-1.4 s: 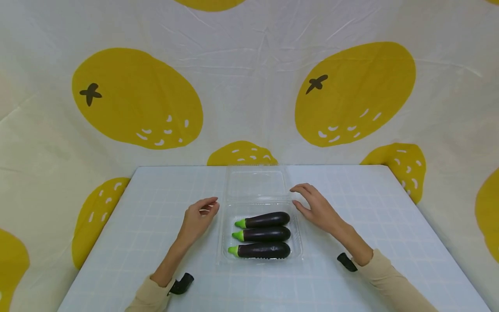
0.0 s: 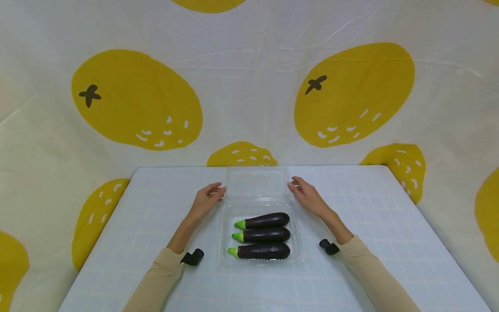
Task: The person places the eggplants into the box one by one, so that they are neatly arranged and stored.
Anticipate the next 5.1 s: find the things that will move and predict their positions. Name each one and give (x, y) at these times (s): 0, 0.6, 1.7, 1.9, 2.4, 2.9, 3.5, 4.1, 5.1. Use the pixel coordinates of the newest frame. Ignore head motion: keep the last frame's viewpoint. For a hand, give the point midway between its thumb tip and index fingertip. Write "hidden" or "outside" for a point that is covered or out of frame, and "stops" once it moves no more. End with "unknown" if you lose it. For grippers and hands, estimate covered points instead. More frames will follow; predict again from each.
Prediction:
clear plastic clamshell box lid: (257, 184) (256, 180) (259, 172) (259, 171) (259, 170) (260, 171) (260, 177) (262, 192) (263, 218)
left hand: (221, 187) (223, 189) (223, 182) (223, 182) (223, 182) (222, 184) (220, 190) (217, 198) (217, 218)
right hand: (290, 183) (290, 184) (293, 177) (294, 176) (295, 176) (297, 180) (301, 186) (303, 200) (305, 223)

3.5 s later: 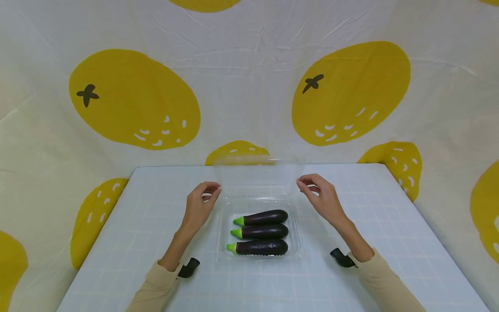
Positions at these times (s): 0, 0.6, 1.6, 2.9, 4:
clear plastic clamshell box lid: (258, 176) (259, 191) (260, 216) (260, 225) (260, 225)
left hand: (218, 189) (215, 197) (215, 217) (217, 234) (218, 260)
right hand: (298, 184) (301, 198) (303, 221) (303, 237) (304, 261)

